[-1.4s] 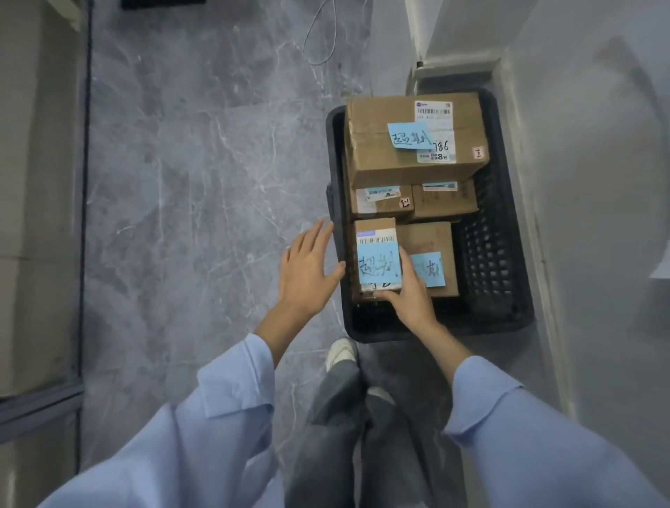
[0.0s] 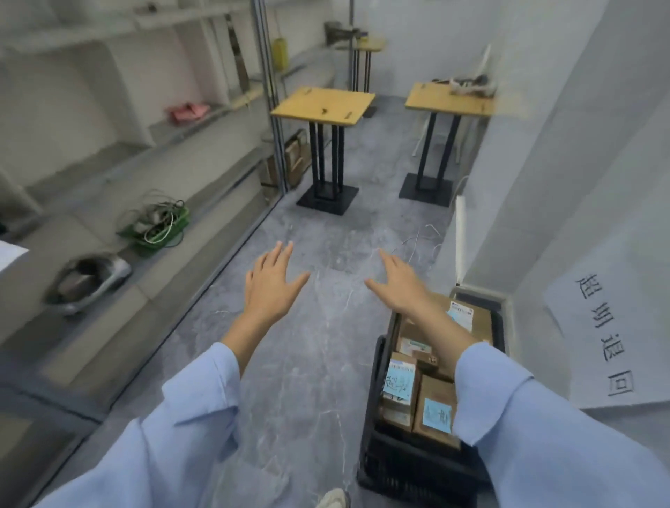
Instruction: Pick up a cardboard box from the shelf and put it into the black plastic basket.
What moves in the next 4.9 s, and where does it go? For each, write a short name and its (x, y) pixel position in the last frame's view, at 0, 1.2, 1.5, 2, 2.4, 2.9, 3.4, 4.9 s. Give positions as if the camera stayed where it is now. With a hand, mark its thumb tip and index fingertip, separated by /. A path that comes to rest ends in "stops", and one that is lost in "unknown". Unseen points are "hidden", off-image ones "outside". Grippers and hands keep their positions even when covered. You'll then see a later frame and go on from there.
right hand: (366, 275)/(382, 246) outside unknown

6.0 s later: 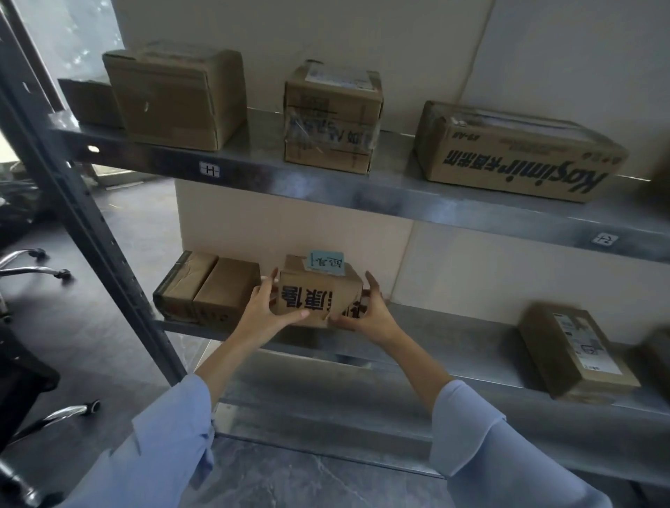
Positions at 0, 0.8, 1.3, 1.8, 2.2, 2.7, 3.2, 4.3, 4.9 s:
square printed cardboard box with blue note: (319, 290) (344, 293) (361, 294) (391, 293) (442, 294) (620, 382) outside hidden hidden
left hand: (309, 310)/(280, 271) (306, 309)/(307, 280) (322, 297)/(319, 244) (355, 299)/(351, 257) (396, 304)/(399, 267) (547, 381)/(563, 345) outside unknown
right hand: (330, 320)/(361, 277) (350, 320)/(376, 281) (380, 329)/(403, 279) (441, 317)/(464, 300) (504, 312)/(499, 298) (637, 447)/outside outside unknown

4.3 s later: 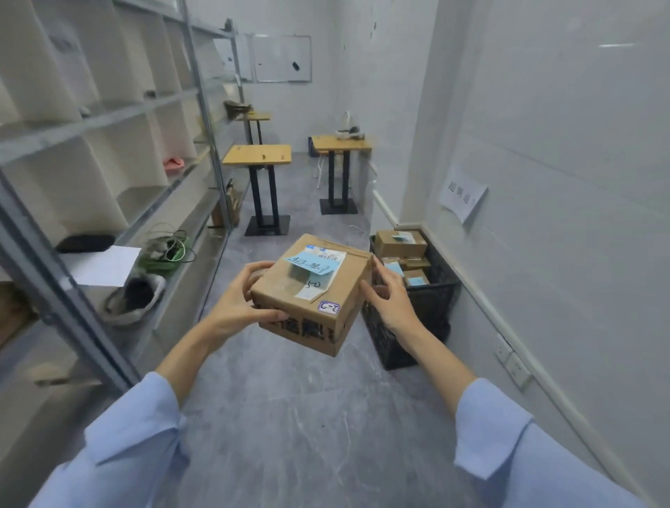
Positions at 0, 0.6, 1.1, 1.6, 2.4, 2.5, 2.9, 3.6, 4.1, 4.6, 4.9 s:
square printed cardboard box with blue note: (313, 292) (397, 224) (412, 200) (418, 204) (423, 249) (421, 253) (416, 264) (419, 263) (419, 263) hidden hidden
left hand: (287, 319)/(277, 269) (392, 244)/(377, 210) (411, 218)/(393, 195) (418, 214)/(404, 202) (402, 236)/(393, 230) (402, 240)/(393, 233) (399, 247)/(389, 240) (391, 229)/(380, 223) (363, 186)/(348, 179) (307, 182)/(282, 175) (262, 224)/(225, 219)
right hand: (358, 278)/(373, 252) (426, 218)/(427, 212) (421, 209)/(427, 196) (417, 213)/(434, 202) (427, 259)/(436, 243) (425, 263)/(433, 247) (422, 274)/(429, 257) (414, 240)/(418, 233) (383, 186)/(381, 179) (321, 175)/(309, 165) (271, 205)/(248, 192)

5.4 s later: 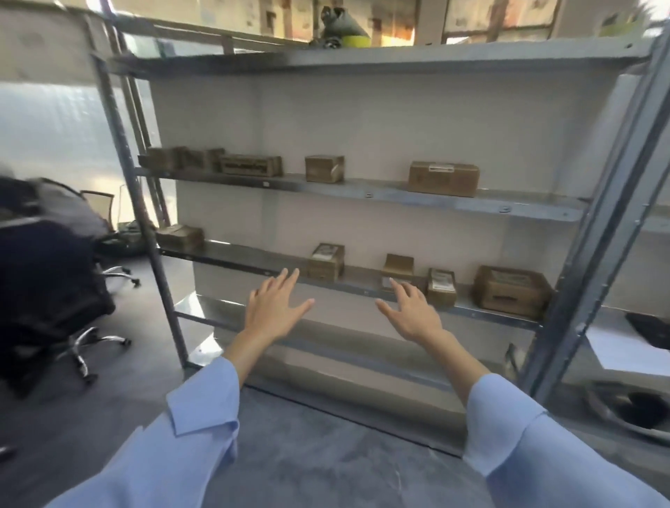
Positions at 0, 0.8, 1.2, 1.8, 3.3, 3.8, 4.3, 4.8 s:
small cardboard box with barcode label and blue note: (187, 238) (187, 238) (187, 238) (187, 238) (191, 237) (193, 234) (192, 226) (193, 218)
left hand: (312, 296)/(295, 265) (154, 239)/(139, 223) (132, 234)/(118, 221) (139, 221)/(135, 211) (181, 239)/(180, 228) (185, 236)/(183, 225) (183, 226)/(182, 219) (179, 222)/(178, 215)
right hand: (378, 299)/(391, 278) (199, 235)/(209, 222) (167, 231)/(176, 221) (167, 222)/(179, 215) (183, 236)/(200, 228) (183, 235)/(200, 226) (181, 225)/(199, 219) (178, 222)/(201, 215)

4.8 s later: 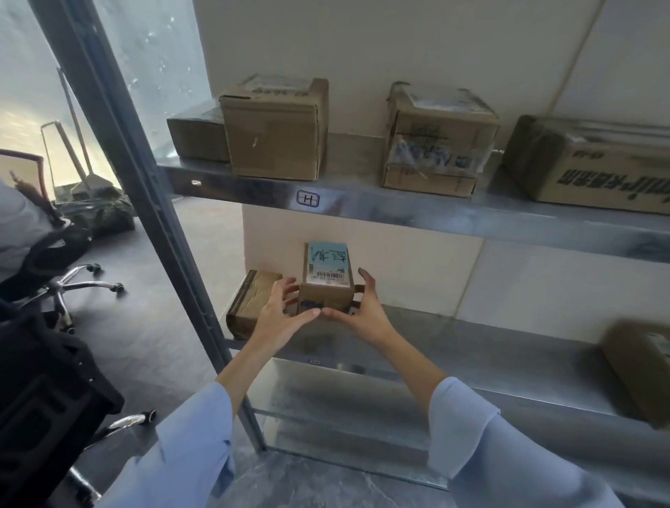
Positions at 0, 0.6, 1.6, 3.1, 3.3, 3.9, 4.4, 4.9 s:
small cardboard box with barcode label and blue note: (327, 278) (336, 268) (384, 290) hidden hidden hidden hidden hidden
left hand: (319, 311)/(298, 280) (321, 299)/(311, 267) (360, 302)/(348, 268) unknown
right hand: (320, 313)/(354, 274) (335, 302)/(359, 264) (432, 313)/(454, 293) unknown

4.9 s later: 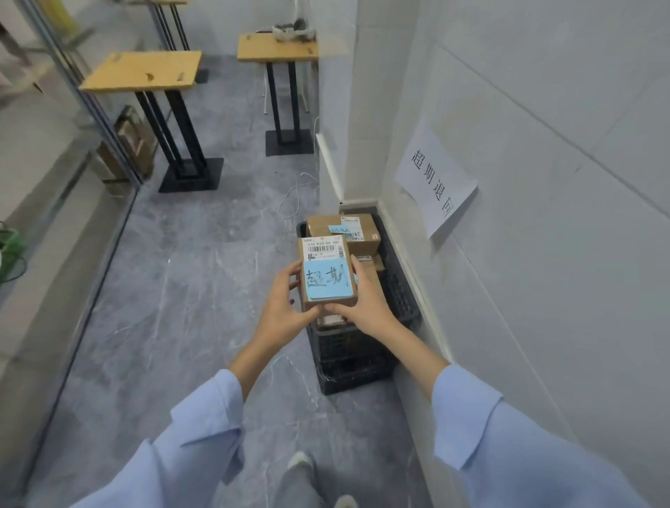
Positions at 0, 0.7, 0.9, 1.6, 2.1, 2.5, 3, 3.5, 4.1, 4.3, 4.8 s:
small cardboard box with barcode label and blue note: (326, 272) (331, 251) (323, 261) (320, 271) (320, 278) (320, 278) hidden hidden hidden hidden hidden
left hand: (335, 304)/(306, 258) (307, 254)/(298, 236) (307, 258)/(299, 244) (305, 266)/(296, 249) (276, 238)/(259, 221) (117, 241)/(73, 221) unknown
right hand: (318, 305)/(343, 255) (334, 272)/(343, 241) (327, 280)/(337, 251) (327, 289)/(340, 262) (321, 238)/(329, 223) (206, 209)/(211, 188) outside unknown

